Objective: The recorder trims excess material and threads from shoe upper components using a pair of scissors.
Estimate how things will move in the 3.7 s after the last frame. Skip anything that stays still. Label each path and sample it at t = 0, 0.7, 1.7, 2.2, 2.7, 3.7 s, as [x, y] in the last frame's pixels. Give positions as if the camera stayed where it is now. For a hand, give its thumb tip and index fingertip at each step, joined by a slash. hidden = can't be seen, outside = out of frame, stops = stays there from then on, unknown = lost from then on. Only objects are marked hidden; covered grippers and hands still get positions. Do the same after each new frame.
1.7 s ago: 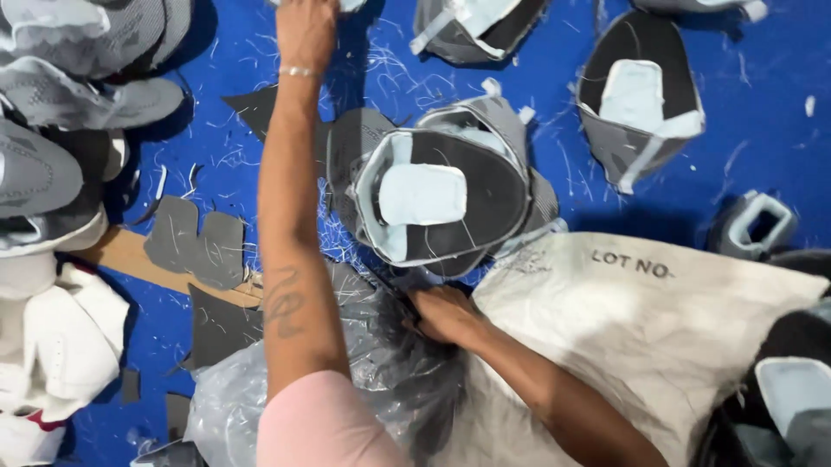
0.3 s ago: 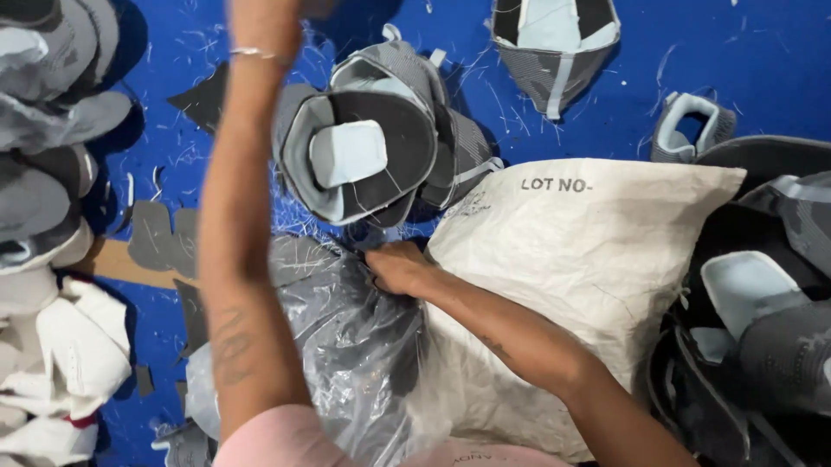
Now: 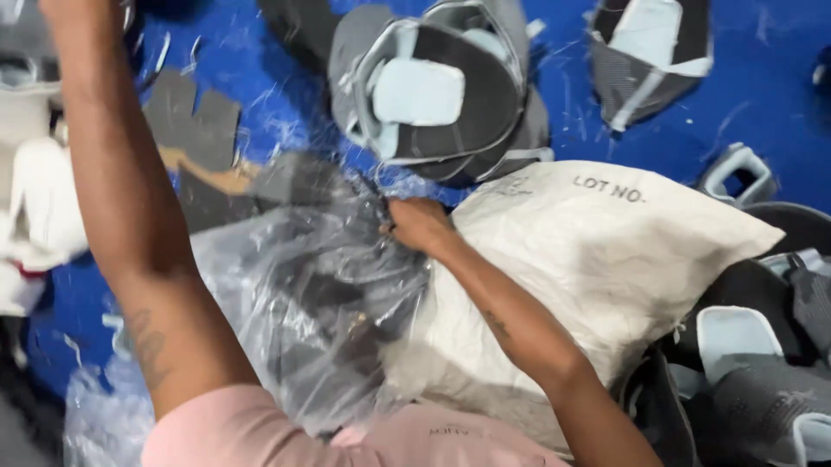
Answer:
large metal scissors: [379, 208] [381, 195] [385, 221] hidden hidden [692, 58]
gray shoe upper with loose threads: [439, 93] [434, 93] [325, 154] [322, 149] [319, 130] [318, 136]
gray shoe upper, pale blue lining: [649, 54] [649, 54] [649, 54] [649, 54] [594, 43] [491, 22]
gray shoe upper, pale blue lining: hidden [749, 40] [749, 40] [749, 40] [749, 40] [673, 58]
right hand: [381, 232]/[393, 208] [397, 230]/[403, 225] [399, 247]/[407, 243] [535, 175]/[538, 129] unknown

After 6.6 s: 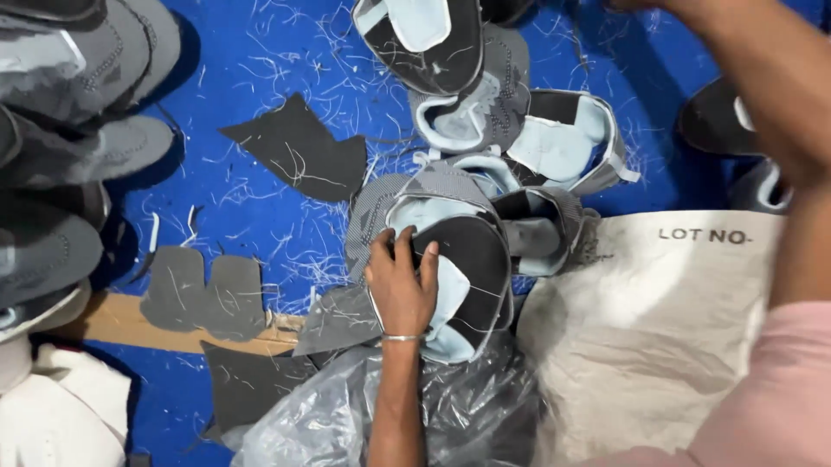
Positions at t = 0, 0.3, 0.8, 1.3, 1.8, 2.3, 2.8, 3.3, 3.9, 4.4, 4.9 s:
large metal scissors: hidden [580, 127] [593, 111] [606, 96] [618, 81] [529, 169] [515, 148] [568, 126] [570, 136] [555, 142] [521, 200]
gray shoe upper with loose threads: [448, 272] [440, 257] [427, 253] [424, 259] [418, 243] [420, 230] [405, 231] [404, 218] [391, 256] stops
gray shoe upper, pale blue lining: hidden hidden hidden hidden outside outside outside outside [452, 6] [380, 148] [440, 177]
gray shoe upper, pale blue lining: hidden [700, 109] [700, 109] [700, 109] [688, 102] [523, 195] [503, 157] [539, 185] stops
left hand: [432, 248]/[407, 228] [423, 237]/[399, 221] [414, 233]/[392, 216] [414, 230]/[392, 212] [406, 224]/[385, 209] [399, 218]/[379, 201] [381, 221]/[360, 201] [381, 204]/[361, 187] [469, 92]/[459, 77] [429, 268]/[414, 232] [434, 286]/[428, 249]
right hand: [578, 34]/[538, 31] [628, 132]/[575, 116] [750, 30]/outside unknown

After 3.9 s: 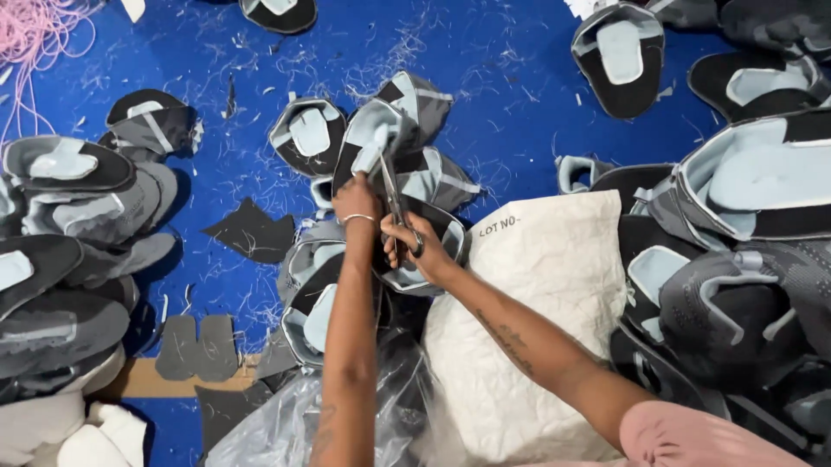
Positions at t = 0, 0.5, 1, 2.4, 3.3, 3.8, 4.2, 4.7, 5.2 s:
large metal scissors: [395, 201] [391, 206] [360, 246] [425, 329] [419, 454] [347, 266] [392, 288] [334, 294] [352, 257]
gray shoe upper, pale blue lining: [383, 130] [318, 233] [374, 252] [420, 282] [365, 259] [378, 228] [400, 260] [352, 263] [336, 240]
left hand: [367, 184]/[360, 175] [296, 302]/[289, 277] [318, 323]/[320, 296] [316, 332]/[325, 318] [303, 314]/[308, 298] [371, 332]/[354, 301] [312, 329]/[304, 298] [293, 317]/[299, 304] [296, 318]/[281, 304]
right hand: [387, 224]/[384, 224] [384, 242]/[373, 233] [358, 288]/[343, 262] [429, 353]/[433, 342] outside/[403, 456] [337, 312]/[341, 274] [365, 287]/[361, 264] [344, 312]/[334, 284] [347, 297]/[348, 275]

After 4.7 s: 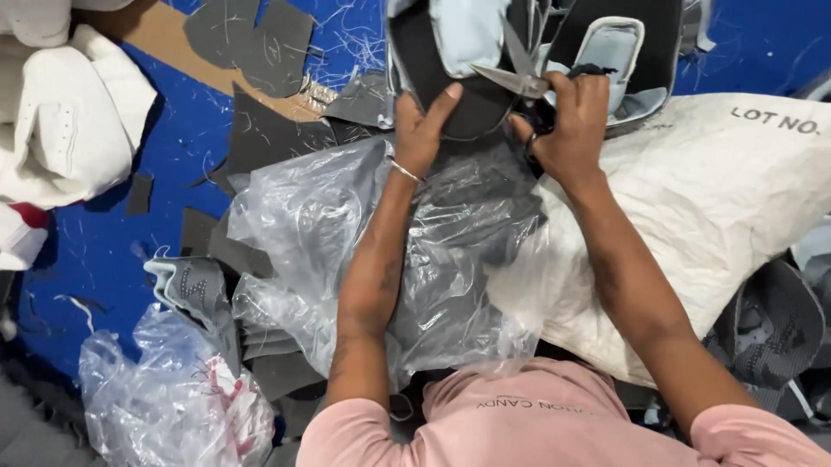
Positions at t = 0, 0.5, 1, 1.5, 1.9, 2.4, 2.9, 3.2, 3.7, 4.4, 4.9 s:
large metal scissors: [526, 86] [603, 49] [688, 109] [662, 109] [663, 109] [774, 128] [591, 142] [591, 139] [727, 123] [682, 135] [816, 138]
gray shoe upper, pale blue lining: [457, 58] [456, 17] [582, 88] [554, 113] [558, 96] [590, 106] [484, 105] [490, 104] [603, 107] [573, 141] [559, 117]
left hand: [452, 86]/[456, 73] [448, 90]/[439, 57] [483, 119]/[485, 57] [490, 115]/[492, 70] [490, 118]/[489, 71] [484, 120]/[487, 110] [463, 133]/[465, 91] [470, 140]/[473, 96] [509, 186]/[534, 178] [500, 149]/[514, 113] [520, 170]/[525, 147]
right hand: [513, 116]/[547, 72] [557, 101]/[564, 72] [671, 85]/[657, 74] [657, 77]/[617, 49] [657, 91]/[613, 46] [627, 160]/[680, 108] [552, 163]/[602, 135] [549, 172]/[570, 163] [639, 170]/[661, 128] [639, 190]/[633, 159] [688, 161]/[733, 130]

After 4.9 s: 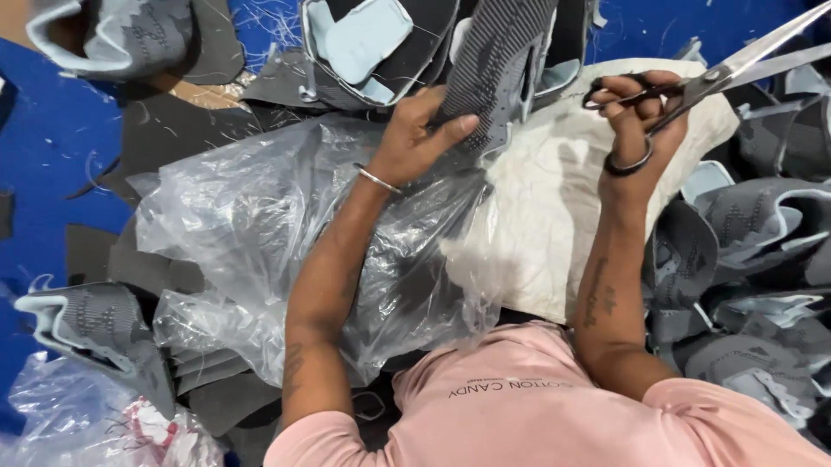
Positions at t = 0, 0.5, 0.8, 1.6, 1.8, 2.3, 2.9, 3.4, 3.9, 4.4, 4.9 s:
large metal scissors: [708, 82] [505, 121] [512, 98] [650, 175] [622, 66] [566, 107] [538, 116] [515, 172] [479, 194] [642, 80] [643, 90]
gray shoe upper, pale blue lining: [504, 71] [426, 90] [435, 45] [598, 79] [510, 108] [441, 20] [455, 33] [476, 11] [441, 54] [519, 135] [705, 249]
left hand: [472, 126]/[472, 106] [450, 122]/[459, 89] [458, 106]/[468, 65] [451, 81]/[450, 59] [462, 87]/[462, 66] [447, 89]/[449, 71] [392, 140]/[394, 126] [403, 170]/[407, 160] [452, 154]/[455, 148] [447, 150]/[450, 146] [431, 87]/[433, 82]
right hand: [612, 111]/[644, 81] [509, 152]/[525, 143] [485, 158]/[507, 154] [635, 121]/[646, 48] [555, 115]/[570, 91] [527, 128]/[550, 117] [492, 155]/[507, 146] [487, 159]/[492, 141] [463, 158]/[462, 130] [581, 132]/[588, 98] [670, 142]/[711, 86]

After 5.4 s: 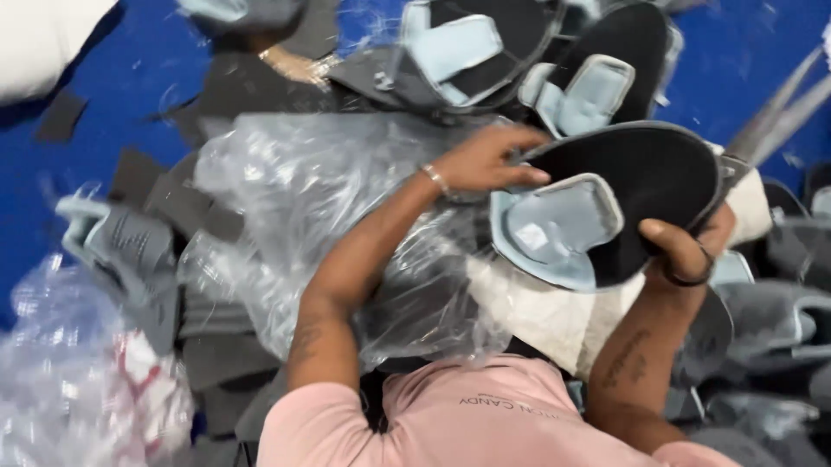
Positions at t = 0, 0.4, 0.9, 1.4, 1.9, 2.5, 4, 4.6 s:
large metal scissors: [734, 166] [709, 165] [611, 157] [548, 185] [652, 193] [586, 175] [624, 157] [651, 167]
gray shoe upper with loose threads: [467, 49] [467, 49] [480, 34] [484, 48] [486, 48] [550, 83] [570, 65] [532, 129]
left hand: [545, 179]/[543, 143] [420, 49]/outside [472, 92]/[471, 71] [476, 73]/[466, 62] [501, 88]/[491, 80] [549, 163]/[552, 155] [531, 150]/[520, 139] [446, 73]/[466, 73]
right hand: [659, 219]/[677, 162] [664, 177]/[664, 162] [580, 181]/[582, 160] [543, 225]/[528, 198] [640, 208]/[613, 202] [610, 207]/[559, 190] [600, 184]/[593, 164] [615, 214]/[607, 167]

